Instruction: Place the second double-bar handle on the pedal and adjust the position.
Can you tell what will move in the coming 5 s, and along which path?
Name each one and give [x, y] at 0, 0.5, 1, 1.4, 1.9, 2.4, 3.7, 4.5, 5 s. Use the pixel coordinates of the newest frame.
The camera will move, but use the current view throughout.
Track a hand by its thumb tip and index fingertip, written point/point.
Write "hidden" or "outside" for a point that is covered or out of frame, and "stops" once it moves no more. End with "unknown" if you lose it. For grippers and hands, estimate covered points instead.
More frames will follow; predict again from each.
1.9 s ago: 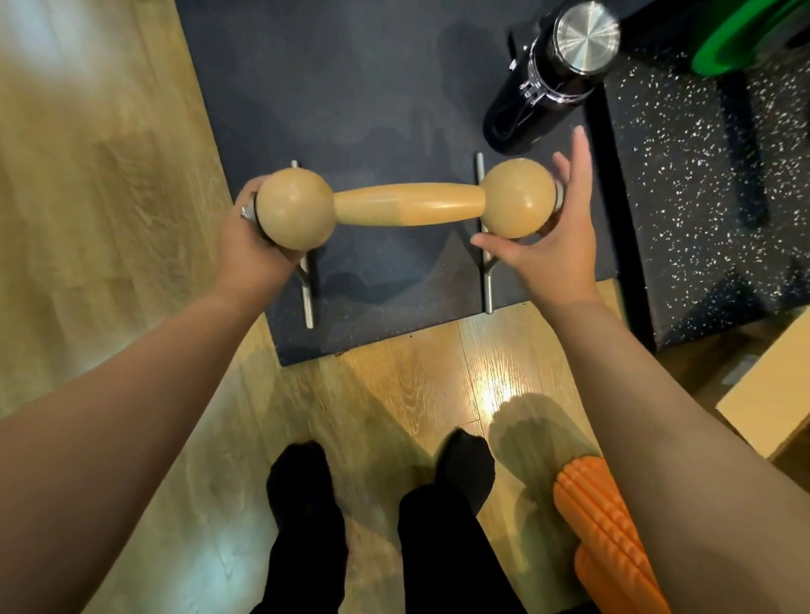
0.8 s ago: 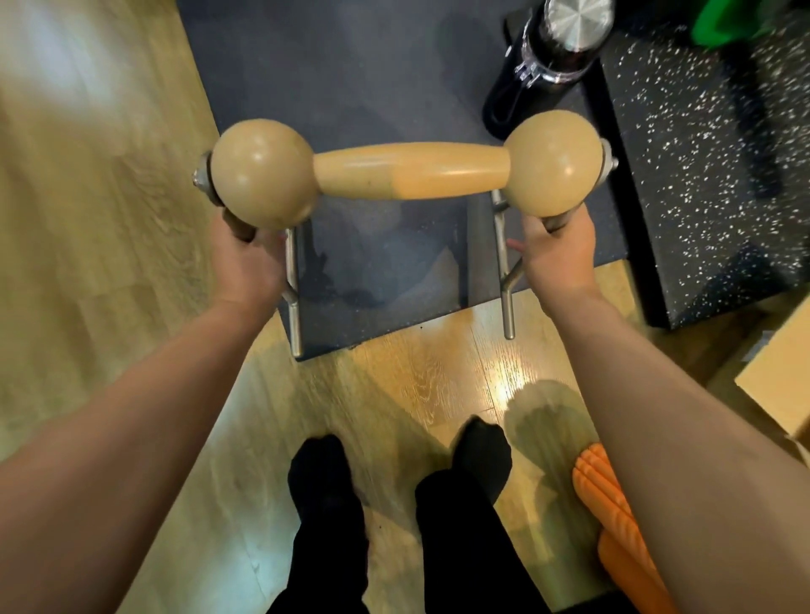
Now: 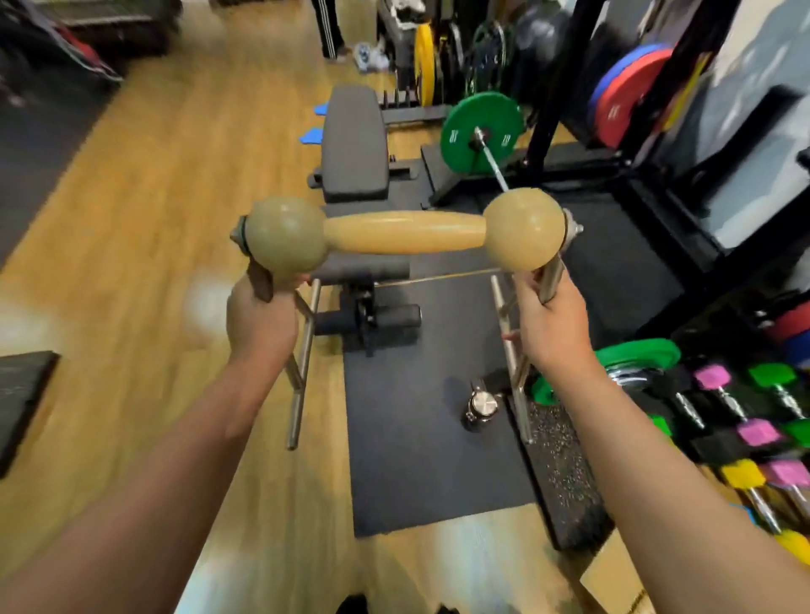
wooden double-ball handle on metal legs: [405, 232] outside outside hidden outside outside outside outside outside
left hand: [288, 263]/[300, 270] outside/[124, 16] outside unknown
right hand: [517, 265]/[516, 260] outside outside outside outside outside outside outside outside

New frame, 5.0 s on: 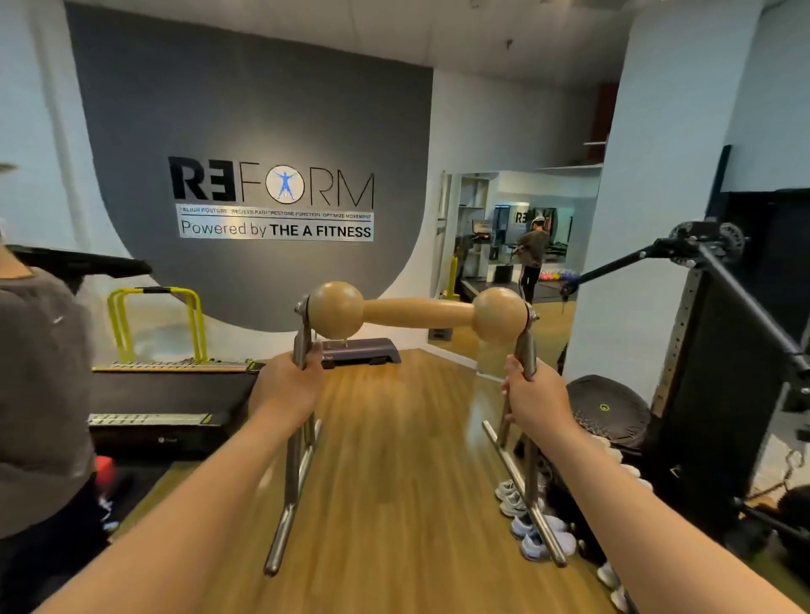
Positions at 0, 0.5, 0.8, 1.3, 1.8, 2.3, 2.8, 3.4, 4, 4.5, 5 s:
wooden double-ball handle on metal legs: [418, 313] [401, 260] [403, 250] [392, 243] [385, 237] [387, 234] [384, 235] [379, 243] [378, 274] [374, 301] [373, 319]
left hand: [319, 335]/[321, 378] [345, 268]/[346, 292] [362, 257]/[362, 274] [362, 251]/[363, 264] [359, 242]/[360, 253] [365, 239]/[366, 248] [364, 239]/[365, 247] [364, 245]/[364, 252] [361, 275]/[362, 277] [360, 301]/[360, 305] [359, 321]/[360, 323]
right hand: [510, 355]/[503, 377] [448, 283]/[444, 296] [440, 268]/[437, 278] [421, 254]/[419, 258] [407, 248]/[405, 251] [406, 243]/[405, 247] [400, 243]/[399, 247] [394, 249]/[393, 253] [390, 274]/[390, 279] [388, 301]/[388, 302] [386, 320]/[386, 322]

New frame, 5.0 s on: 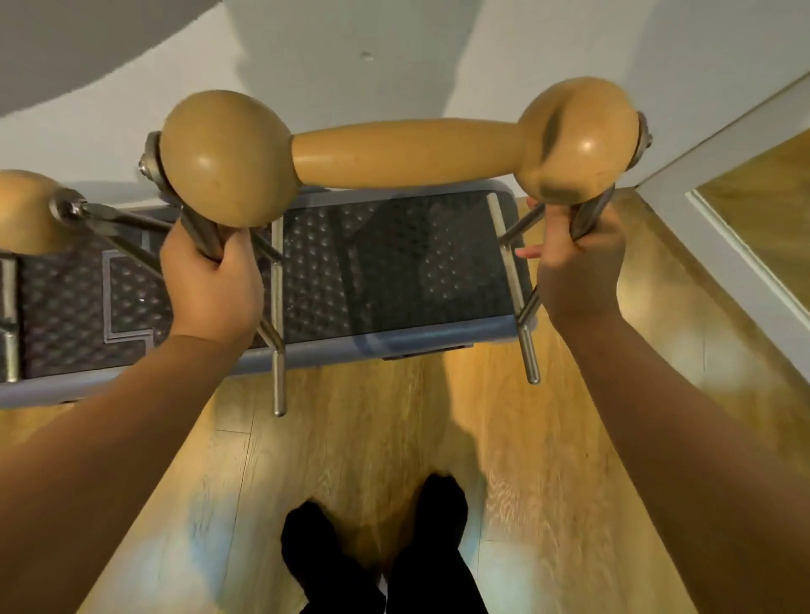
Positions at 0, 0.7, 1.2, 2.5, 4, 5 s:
wooden double-ball handle on metal legs: [409, 152] [385, 169] [390, 202] [366, 194] [366, 194] [354, 190]
wooden double-ball handle on metal legs: [15, 215] [15, 215] [15, 215] [15, 215] [15, 215] outside
left hand: [239, 223]/[257, 234] [253, 216]/[252, 221] [263, 227]/[273, 218] unknown
right hand: [556, 201]/[543, 202] [490, 198]/[482, 195] [475, 220]/[480, 225] unknown

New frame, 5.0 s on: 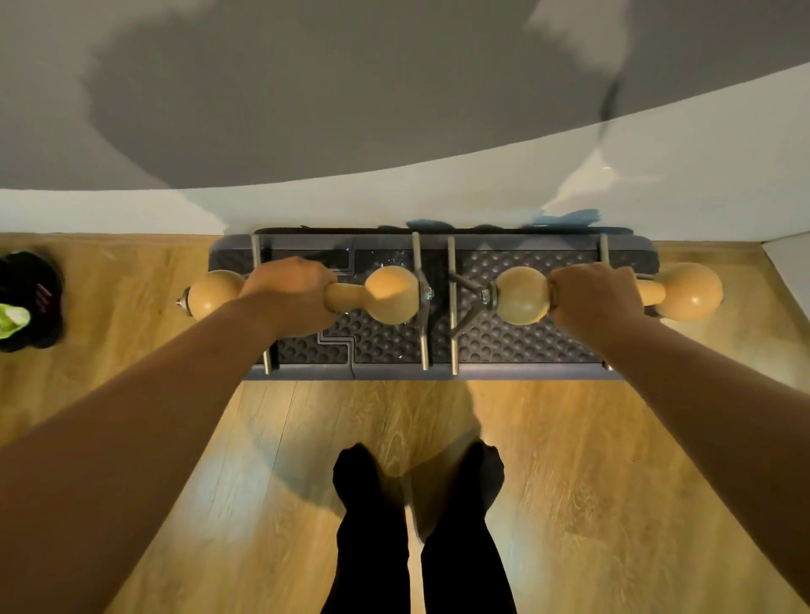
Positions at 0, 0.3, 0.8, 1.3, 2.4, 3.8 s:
wooden double-ball handle on metal legs: [602, 294] [589, 291] [581, 288] [580, 285] [583, 291] [579, 292]
wooden double-ball handle on metal legs: [308, 296] [319, 292] stops
left hand: [334, 307]/[323, 308] [345, 304]/[335, 302] [350, 304]/[343, 303] [349, 299]/[340, 298] [349, 298]/[343, 299] [354, 300]/[348, 294]
right hand: [550, 305]/[557, 306] [538, 302]/[545, 305] [533, 294]/[535, 297] [535, 295]/[534, 293] [537, 300]/[536, 298] [530, 300]/[536, 293]

